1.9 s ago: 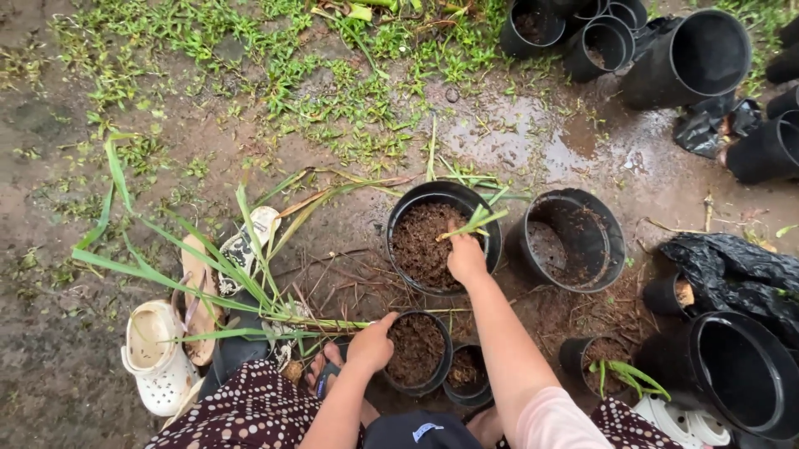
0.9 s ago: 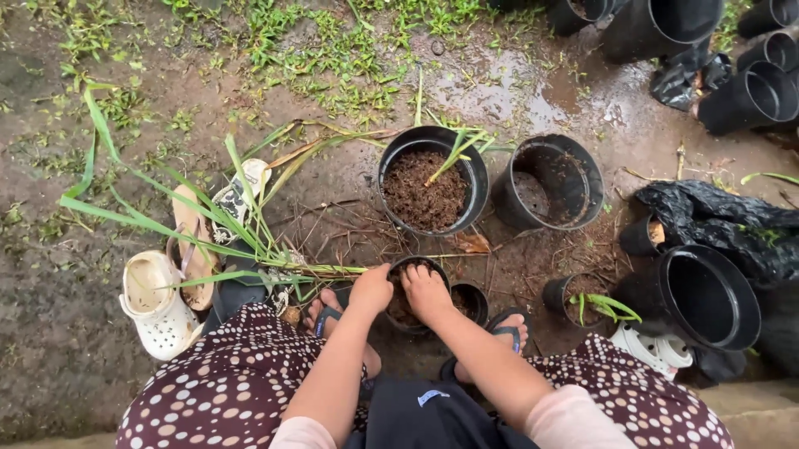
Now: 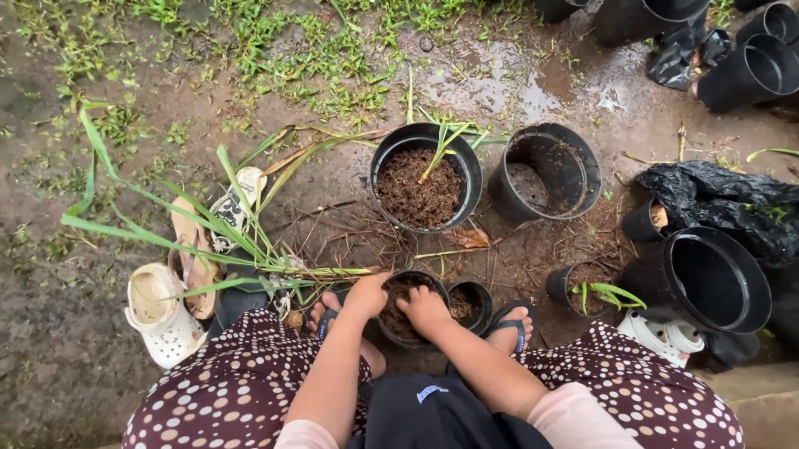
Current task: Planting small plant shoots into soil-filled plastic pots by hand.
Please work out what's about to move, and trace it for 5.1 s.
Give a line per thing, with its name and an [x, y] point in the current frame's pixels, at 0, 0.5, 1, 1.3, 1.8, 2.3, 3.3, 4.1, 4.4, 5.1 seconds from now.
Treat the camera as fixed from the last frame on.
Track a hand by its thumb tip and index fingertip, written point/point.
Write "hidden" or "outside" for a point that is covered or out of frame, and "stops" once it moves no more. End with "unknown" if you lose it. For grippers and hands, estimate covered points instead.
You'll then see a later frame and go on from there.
medium black plastic pot: [411, 308] [402, 309] [404, 310] [404, 310] [404, 310] [404, 310] [404, 310] [400, 299] [411, 295] [423, 295]
left hand: [382, 291]/[389, 273] [375, 290]/[379, 274] [387, 210]/[382, 194] [396, 190]/[401, 176] [413, 186]/[414, 152] [413, 197]/[405, 175] [398, 245]/[404, 233] [371, 283]/[372, 272] [378, 276]/[377, 267] [387, 279]/[388, 265]
right hand: [413, 311]/[402, 302] [408, 308]/[407, 289] [443, 190]/[456, 168] [423, 158]/[421, 157] [428, 174]/[418, 167] [440, 189]/[439, 190] [454, 207]/[455, 198] [415, 339]/[416, 311] [410, 343]/[397, 295] [421, 344]/[408, 311]

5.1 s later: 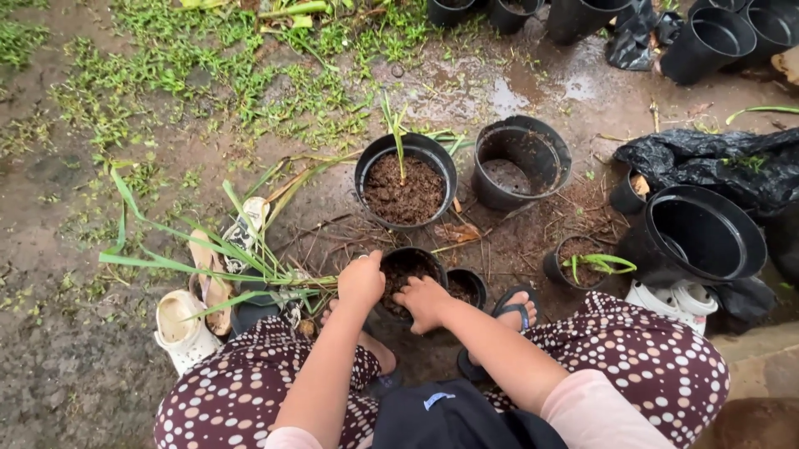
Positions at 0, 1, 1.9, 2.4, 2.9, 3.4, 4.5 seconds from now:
medium black plastic pot: [411, 282] [400, 272] [401, 264] [404, 275] [416, 278] [413, 264] [407, 269]
right hand: [416, 328]/[401, 301] [384, 177]/[407, 179] [403, 276]/[399, 263] [396, 325]/[386, 286] [405, 328]/[391, 290] [403, 248]/[401, 245] [408, 161]/[405, 148]

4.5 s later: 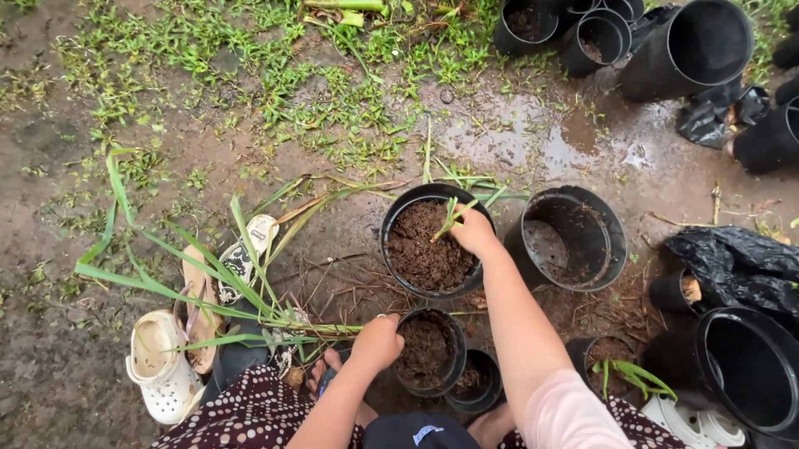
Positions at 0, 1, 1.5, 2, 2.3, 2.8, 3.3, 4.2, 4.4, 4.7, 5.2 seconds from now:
medium black plastic pot: [427, 352] [429, 349] [440, 380] [444, 380] [443, 380] [431, 340] [430, 351] [426, 356] [424, 354] [426, 352] [444, 363]
left hand: [391, 338]/[392, 331] [396, 336]/[392, 325] [411, 347]/[414, 333] [416, 351]/[416, 342] [416, 350]/[416, 345] [396, 328]/[397, 322] [396, 334]/[398, 323] [395, 336]/[397, 321] [393, 336]/[394, 324] [394, 336]/[392, 327] [416, 335]/[415, 322]
right hand: [450, 227]/[448, 210] [456, 293]/[456, 287] [421, 367]/[423, 352] [424, 371]/[426, 361] [427, 354]/[429, 347] [436, 355]/[439, 330] [458, 253]/[459, 236] [433, 280]/[434, 274] [432, 275]/[431, 266] [451, 295]/[446, 294] [415, 365]/[426, 332]

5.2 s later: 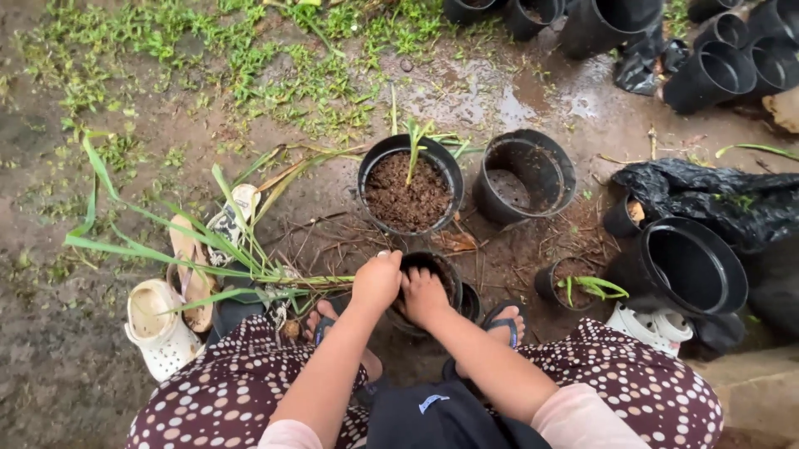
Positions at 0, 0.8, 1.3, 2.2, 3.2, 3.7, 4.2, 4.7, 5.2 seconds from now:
medium black plastic pot: [424, 292] [428, 299] [422, 287] [414, 289] [418, 291] [419, 292] [418, 287] [436, 292] [439, 299]
left hand: [396, 271]/[395, 259] [402, 276]/[403, 259] [384, 274]/[382, 271] [382, 274]/[378, 269] [381, 277]/[378, 272] [383, 277]/[381, 273] [387, 270]/[387, 263] [401, 275]/[402, 254] [407, 279]/[410, 257]
right hand: [399, 303]/[406, 275] [403, 318]/[402, 304] [417, 297]/[415, 286] [396, 203]/[416, 202] [419, 215]/[421, 219] [432, 207]/[435, 196] [436, 257]/[431, 259] [427, 302]/[424, 282] [411, 305]/[410, 289]

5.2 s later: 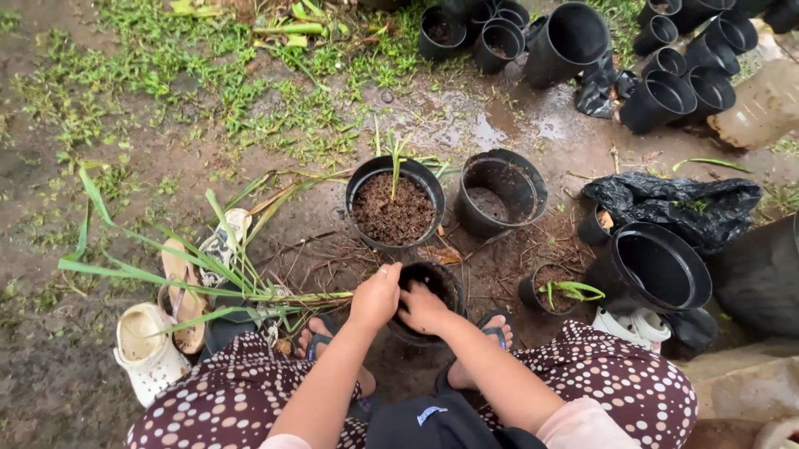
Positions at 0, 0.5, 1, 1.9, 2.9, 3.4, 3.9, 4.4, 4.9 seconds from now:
medium black plastic pot: [426, 302] [429, 301] [429, 302] [419, 294] [415, 296] [407, 299] [405, 299] [411, 285] [437, 283]
left hand: [395, 285]/[396, 264] [396, 284]/[397, 264] [402, 281]/[403, 267] [389, 279]/[390, 261] [379, 281]/[380, 263] [372, 285]/[373, 274] [372, 287]/[373, 279] [376, 272]/[379, 259] [412, 301]/[403, 274]
right hand: [399, 311]/[399, 297] [410, 315]/[409, 306] [408, 309]/[415, 293] [390, 314]/[393, 309] [407, 319]/[420, 310] [416, 197]/[411, 201] [413, 204]/[408, 189] [433, 255]/[445, 254] [437, 273]/[440, 274]

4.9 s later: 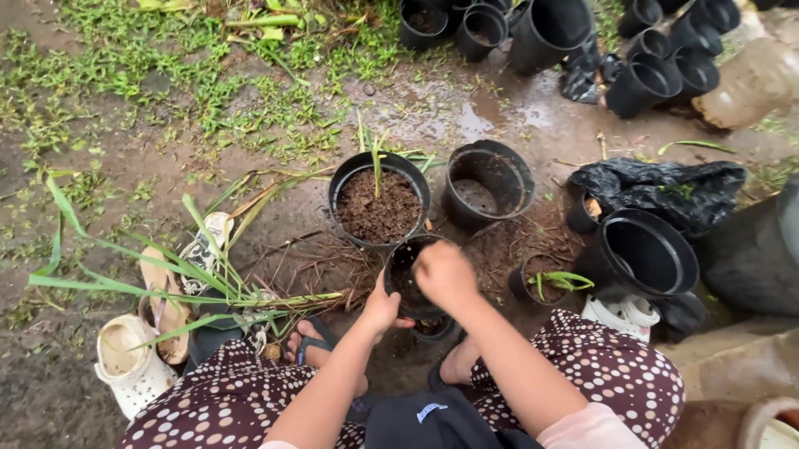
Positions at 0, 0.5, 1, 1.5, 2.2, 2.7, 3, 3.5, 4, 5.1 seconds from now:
medium black plastic pot: [421, 277] [423, 281] [424, 283] [424, 281] [416, 279] [475, 234] [502, 188] [474, 186] stops
left hand: [395, 296]/[387, 268] [387, 297]/[382, 262] [386, 296]/[384, 261] [390, 296]/[385, 257] [391, 295]/[379, 270] [388, 265]/[382, 264] [341, 243]/[322, 246] [369, 246]/[356, 222] [373, 220]/[365, 191] [374, 247]/[358, 203]
right hand: [420, 266]/[423, 267] [414, 292]/[416, 281] [406, 295]/[412, 281] [402, 296]/[399, 285] [406, 198]/[395, 190] [500, 221]/[502, 222] [521, 205]/[520, 205] [394, 230]/[391, 217] [380, 202]/[370, 190] [386, 244]/[389, 214]

